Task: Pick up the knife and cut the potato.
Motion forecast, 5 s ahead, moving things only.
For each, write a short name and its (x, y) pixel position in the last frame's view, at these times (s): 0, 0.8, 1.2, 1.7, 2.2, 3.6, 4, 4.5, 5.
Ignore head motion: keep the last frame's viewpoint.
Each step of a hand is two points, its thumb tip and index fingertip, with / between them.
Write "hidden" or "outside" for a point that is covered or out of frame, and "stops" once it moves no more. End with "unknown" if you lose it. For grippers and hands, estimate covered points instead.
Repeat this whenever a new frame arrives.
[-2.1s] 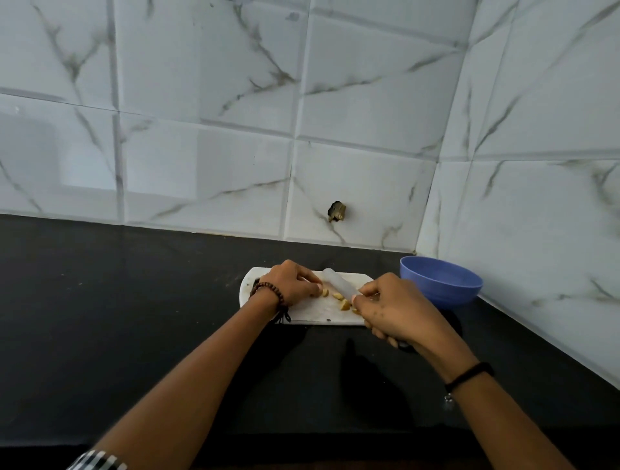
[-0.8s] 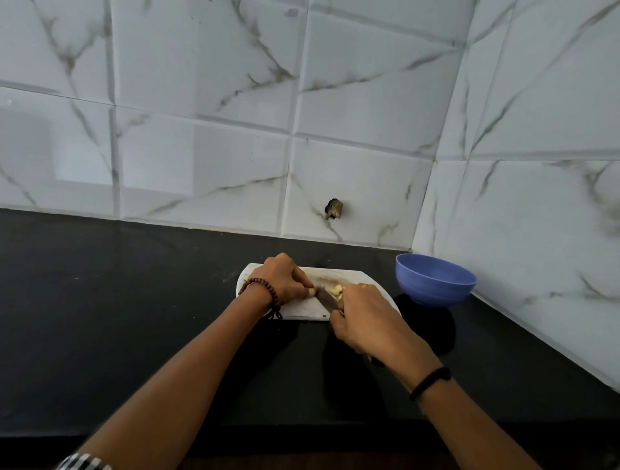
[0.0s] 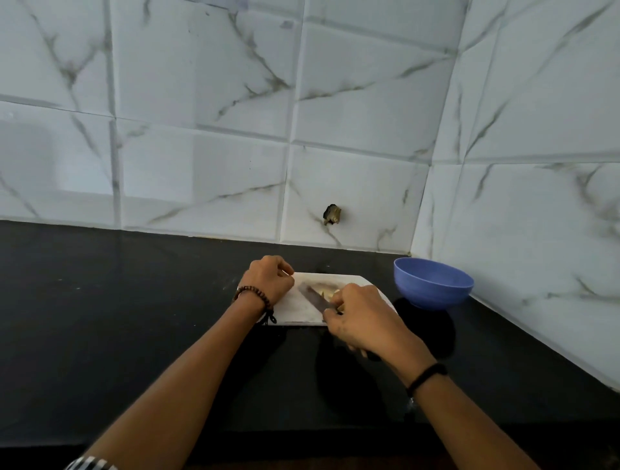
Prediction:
black-handled kitchen knife: (327, 308) (345, 291) (327, 303) (351, 296) (356, 288) (328, 292) (337, 313) (356, 305) (341, 297)
left hand: (291, 279)/(294, 275) (289, 275)/(290, 269) (282, 273)/(282, 268) (286, 272)/(290, 275) (313, 300)/(312, 286) (319, 294)/(312, 288) (317, 295)/(311, 291) stops
right hand: (328, 307)/(329, 311) (340, 293)/(343, 298) (328, 305)/(328, 304) (352, 300)/(351, 297) (355, 289)/(355, 291) (327, 297)/(333, 302) (335, 315)/(343, 313) (358, 307)/(359, 309) (342, 299)/(346, 307)

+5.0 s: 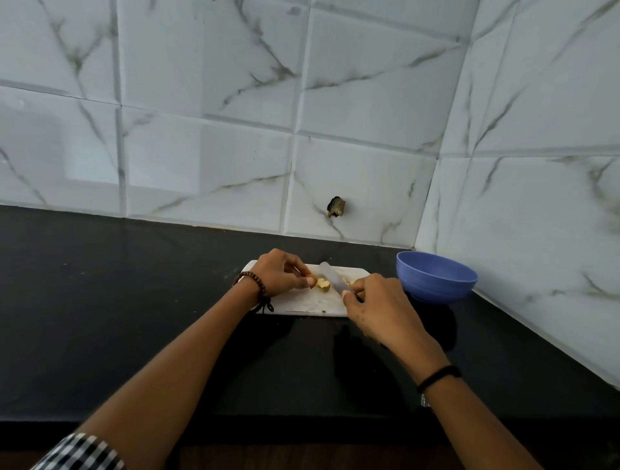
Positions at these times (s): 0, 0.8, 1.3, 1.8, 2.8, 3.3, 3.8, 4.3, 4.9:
black-handled kitchen knife: (342, 288) (336, 297) (333, 286) (328, 302) (358, 293) (357, 296) (363, 298) (351, 303) (361, 299)
cut potato pieces: (323, 284) (319, 290) (318, 288) (324, 286) (322, 290) (327, 294) (339, 292) (357, 287) (344, 294)
left hand: (315, 283)/(310, 278) (314, 293)/(313, 289) (317, 292)/(312, 289) (314, 292)/(310, 288) (316, 285)/(319, 283) (326, 292)/(323, 289) (335, 294)/(333, 291) (333, 296)/(331, 294) (339, 299)/(339, 295)
right hand: (343, 291)/(347, 299) (336, 295)/(338, 294) (333, 287)/(332, 289) (329, 305)/(335, 302) (360, 291)/(357, 277) (360, 298)/(359, 283) (364, 298)/(364, 284) (350, 302)/(355, 301) (359, 303)/(364, 295)

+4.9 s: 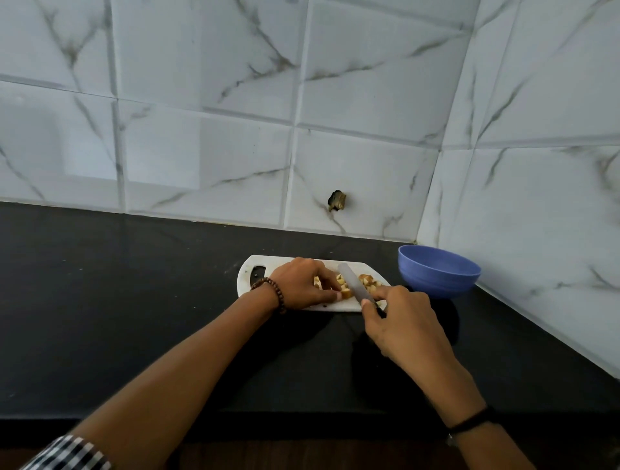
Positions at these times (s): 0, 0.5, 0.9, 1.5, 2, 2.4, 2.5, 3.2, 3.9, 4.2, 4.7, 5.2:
black-handled kitchen knife: (362, 294) (352, 296) (358, 295) (351, 292) (350, 295) (349, 306) (353, 308) (370, 298) (353, 294) (366, 288) (367, 285) (354, 284)
cut potato pieces: (345, 289) (336, 290) (343, 289) (361, 279) (358, 280) (353, 282) (355, 283) (341, 287) (336, 279) (345, 283) (346, 277) (346, 277)
left hand: (340, 293)/(340, 289) (334, 289)/(325, 286) (339, 288)/(335, 284) (339, 289)/(332, 286) (340, 286)/(333, 283) (336, 286)/(332, 285) (337, 285)/(332, 284) (327, 277)/(326, 276) (316, 270)/(329, 265) (336, 278)/(329, 271) (329, 272)/(326, 276) (309, 240)/(309, 242)
right hand: (361, 298)/(366, 289) (349, 294)/(353, 278) (356, 297)/(358, 281) (349, 293)/(353, 287) (346, 297)/(352, 299) (347, 312)/(360, 307) (351, 314)/(362, 311) (364, 295)/(369, 286) (357, 293)/(354, 275) (366, 288)/(367, 268) (367, 286)/(369, 265) (355, 287)/(353, 273)

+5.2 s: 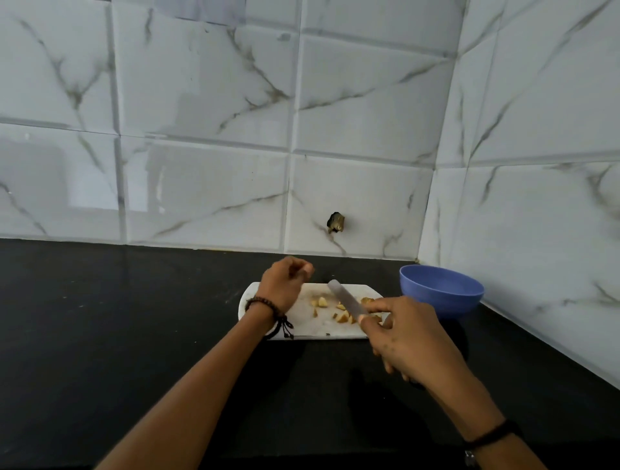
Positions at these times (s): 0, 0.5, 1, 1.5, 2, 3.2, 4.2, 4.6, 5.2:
black-handled kitchen knife: (356, 310) (344, 320) (367, 303) (342, 297) (341, 306) (329, 315) (358, 324) (363, 315) (352, 313)
left hand: (309, 266)/(310, 268) (296, 267)/(293, 271) (312, 286)/(307, 281) (320, 302)/(322, 297) (318, 308)/(317, 304) (318, 305)/(314, 303) (321, 300)/(326, 294) (323, 302)/(328, 297) (327, 304)/(324, 301)
right hand: (357, 313)/(355, 298) (341, 320)/(344, 309) (365, 304)/(369, 297) (341, 301)/(342, 304) (339, 309)/(343, 312) (328, 312)/(340, 306) (358, 325)/(358, 321) (367, 316)/(363, 315) (353, 313)/(353, 315)

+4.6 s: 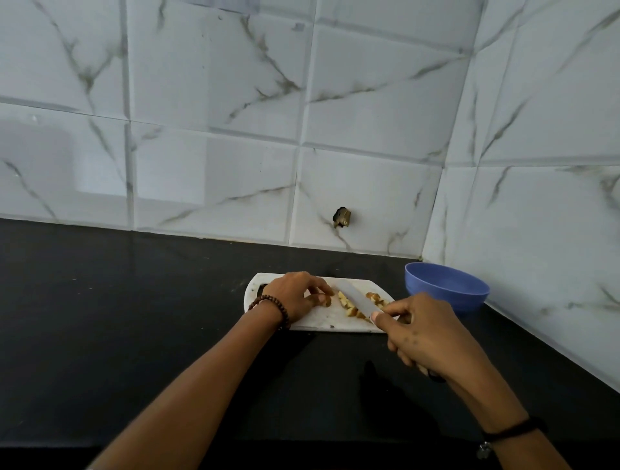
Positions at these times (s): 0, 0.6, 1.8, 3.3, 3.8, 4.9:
black-handled kitchen knife: (369, 309) (358, 306) (350, 306) (370, 318) (355, 311) (347, 314)
left hand: (328, 295)/(333, 290) (332, 297)/(329, 294) (333, 300)/(331, 299) (327, 301)/(330, 294) (326, 305)/(330, 297) (330, 306)/(328, 304)
right hand: (372, 310)/(368, 309) (359, 307)/(358, 309) (346, 308)/(351, 308) (368, 323)/(376, 317) (352, 312)/(360, 311) (346, 315)/(355, 321)

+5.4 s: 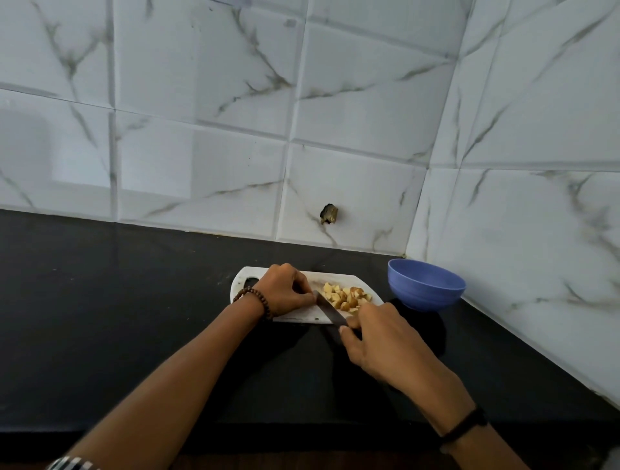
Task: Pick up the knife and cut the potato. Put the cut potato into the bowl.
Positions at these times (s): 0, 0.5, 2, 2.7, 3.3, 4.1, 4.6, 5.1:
black-handled kitchen knife: (338, 320) (333, 314) (304, 301) (312, 298) stops
cut potato pieces: (345, 298) (345, 298) (345, 298) (345, 298) (347, 289) (378, 254) hidden hidden
left hand: (317, 295)/(312, 296) (298, 280)/(302, 270) (280, 270)/(287, 264) (335, 302)/(322, 270) (338, 304)/(342, 285) (360, 263)/(361, 258) (416, 277)/(419, 267) (404, 256)/(409, 251)
right hand: (337, 323)/(346, 324) (332, 316)/(333, 313) (304, 301)/(312, 291) (353, 317)/(366, 288) (350, 309)/(341, 287) (366, 271)/(362, 265) (425, 279)/(418, 274) (416, 250)/(419, 252)

